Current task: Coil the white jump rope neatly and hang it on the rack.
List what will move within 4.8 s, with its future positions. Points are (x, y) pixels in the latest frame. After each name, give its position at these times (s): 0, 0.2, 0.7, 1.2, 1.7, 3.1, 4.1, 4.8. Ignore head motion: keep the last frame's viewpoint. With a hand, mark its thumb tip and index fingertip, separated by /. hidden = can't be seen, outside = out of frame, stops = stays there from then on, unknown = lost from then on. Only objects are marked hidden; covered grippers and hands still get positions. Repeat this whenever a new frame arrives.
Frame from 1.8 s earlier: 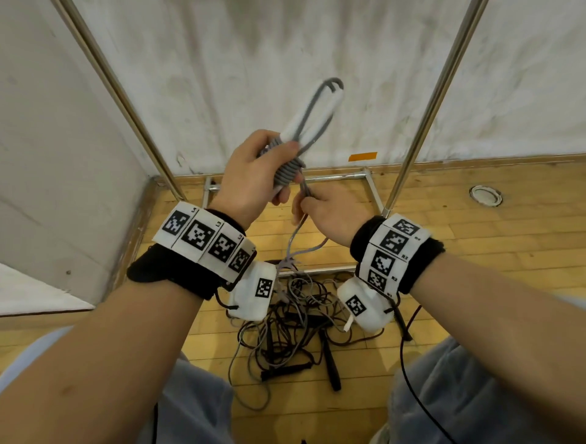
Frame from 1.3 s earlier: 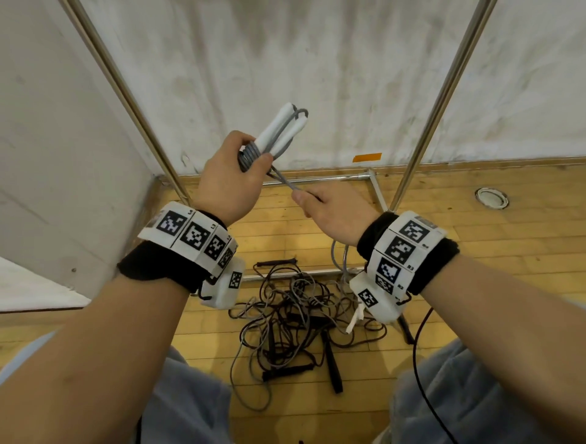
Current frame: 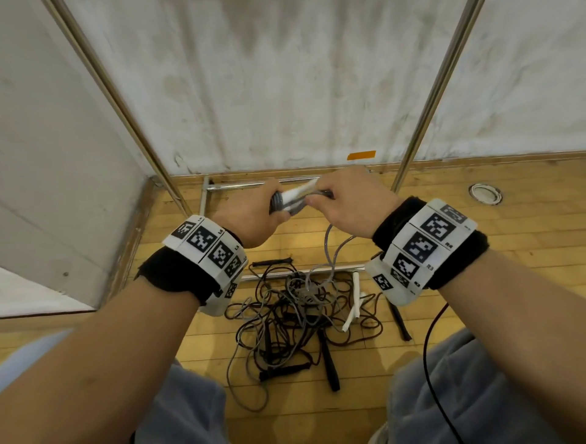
gray jump rope with white handles: (288, 199) (298, 216) (309, 213) (286, 158) (266, 144) (302, 218) (275, 157) (268, 178)
left hand: (288, 209)/(282, 197) (302, 227)/(301, 215) (318, 222)/(317, 216) (285, 155)/(290, 163) (270, 142)/(274, 142) (321, 228)/(308, 227) (281, 155)/(278, 150) (274, 177)/(267, 167)
right hand: (304, 192)/(326, 211) (306, 181)/(331, 203) (319, 170)/(359, 183) (299, 172)/(300, 194) (298, 172)/(297, 182) (306, 179)/(323, 201) (300, 179)/(294, 197) (288, 208)/(309, 223)

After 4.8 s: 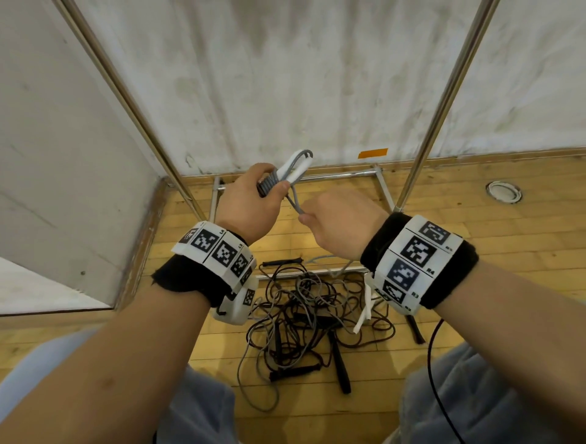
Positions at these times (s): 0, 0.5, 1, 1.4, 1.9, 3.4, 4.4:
gray jump rope with white handles: (277, 179) (309, 220) (315, 212) (307, 176) (275, 150) (302, 175) (310, 222)
left hand: (284, 177)/(276, 167) (320, 229)/(315, 208) (339, 217)/(325, 213) (309, 165)/(304, 173) (283, 141)/(275, 138) (320, 177)/(316, 176) (322, 233)/(318, 221)
right hand: (298, 209)/(319, 225) (316, 188)/(331, 207) (320, 169)/(333, 189) (324, 167)/(316, 187) (304, 178)/(301, 185) (325, 171)/(315, 178) (316, 184)/(329, 204)

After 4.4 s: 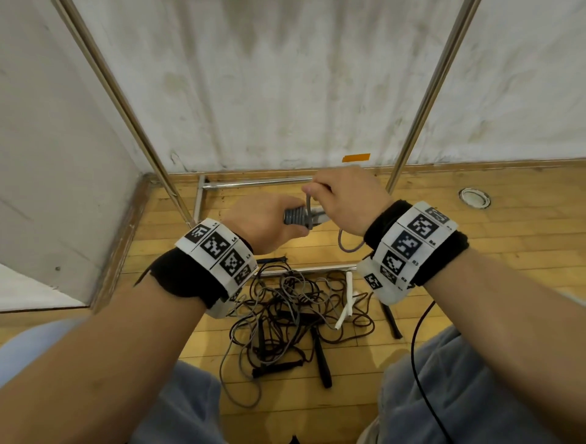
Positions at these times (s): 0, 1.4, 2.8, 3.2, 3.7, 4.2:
gray jump rope with white handles: (298, 216) (269, 169) (280, 173) (281, 183) (293, 212) (306, 190)
left hand: (309, 227)/(305, 216) (284, 170)/(267, 158) (303, 170)/(288, 172) (302, 192)/(275, 184) (318, 225)/(303, 212) (337, 198)/(326, 202)
right hand: (304, 180)/(317, 199) (293, 203)/(285, 210) (308, 176)/(299, 188) (310, 197)/(307, 207) (300, 195)/(300, 203) (312, 139)/(330, 167)

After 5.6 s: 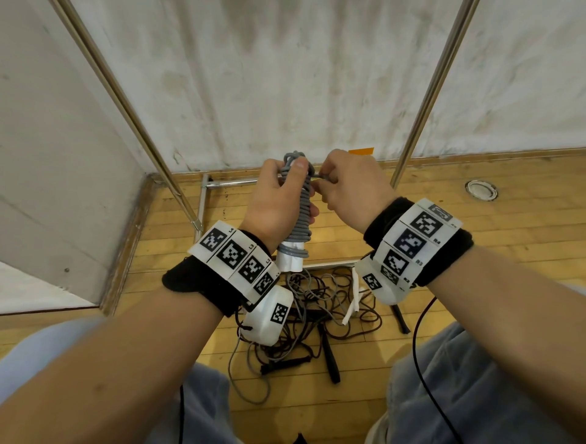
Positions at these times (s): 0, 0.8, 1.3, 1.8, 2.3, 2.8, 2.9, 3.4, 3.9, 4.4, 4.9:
gray jump rope with white handles: (299, 209) (292, 214) (303, 213) (295, 208) (293, 210) (296, 215) (296, 216) (297, 212) (293, 194) (289, 204) (293, 204)
left hand: (301, 156)/(298, 170) (300, 166)/(296, 180) (295, 157)/(307, 175) (281, 146)/(285, 168) (263, 150)/(279, 170) (287, 152)/(285, 172) (287, 154)/(286, 174) (300, 177)/(294, 175) (320, 180)/(299, 154) (307, 175)/(292, 148) (306, 172)/(294, 147)
right hand: (313, 175)/(319, 174) (310, 195)/(304, 171) (319, 172)/(310, 169) (307, 177)/(297, 167) (315, 186)/(299, 183) (313, 181)/(300, 177) (310, 180)/(300, 171) (309, 186)/(317, 175) (305, 173)/(316, 165) (311, 171)/(312, 166) (313, 165)/(315, 163)

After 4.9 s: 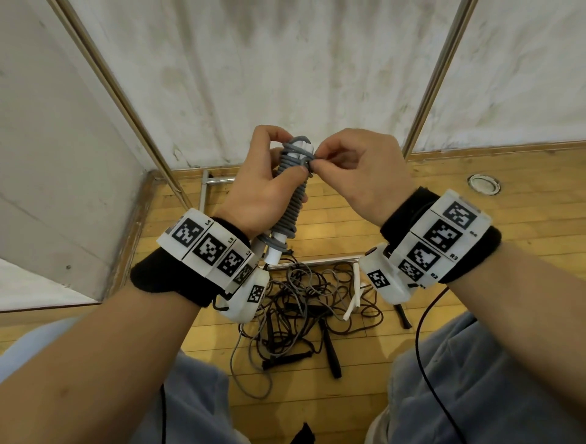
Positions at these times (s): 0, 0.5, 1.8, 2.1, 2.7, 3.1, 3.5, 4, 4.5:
gray jump rope with white handles: (292, 199) (295, 205) (295, 204) (300, 200) (291, 195) (297, 166) (297, 171) (295, 198) (302, 202)
left hand: (305, 166)/(292, 141) (310, 172)/(298, 146) (311, 173)/(307, 163) (303, 148)/(301, 148) (286, 158)/(289, 151) (301, 162)/(296, 147) (309, 163)/(303, 156) (307, 151)/(301, 160) (312, 147)/(311, 161)
right hand: (312, 160)/(314, 157) (314, 171)/(316, 168) (312, 177)/(317, 172) (315, 165)/(318, 169) (311, 169)/(309, 165) (310, 164)/(309, 167) (317, 163)/(314, 179) (311, 156)/(307, 179) (324, 145)/(322, 170)

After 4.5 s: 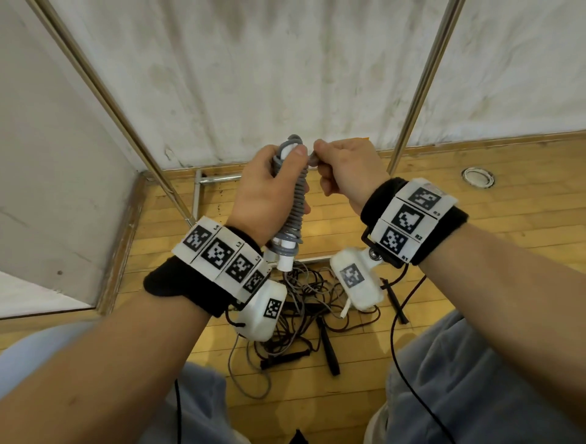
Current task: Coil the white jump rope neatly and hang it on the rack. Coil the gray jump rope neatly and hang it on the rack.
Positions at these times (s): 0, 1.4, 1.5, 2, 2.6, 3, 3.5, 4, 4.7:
gray jump rope with white handles: (294, 201) (225, 126) (177, 72) hidden hidden hidden hidden hidden hidden
light gray jump rope with slim white handles: (345, 309) (345, 309) (345, 309) (345, 309) (345, 309) (345, 309) (345, 309) (345, 309) (317, 283)
left hand: (302, 145)/(302, 160) (208, 50)/(215, 67) outside unknown
right hand: (316, 142)/(313, 169) (205, 24)/(210, 61) outside unknown

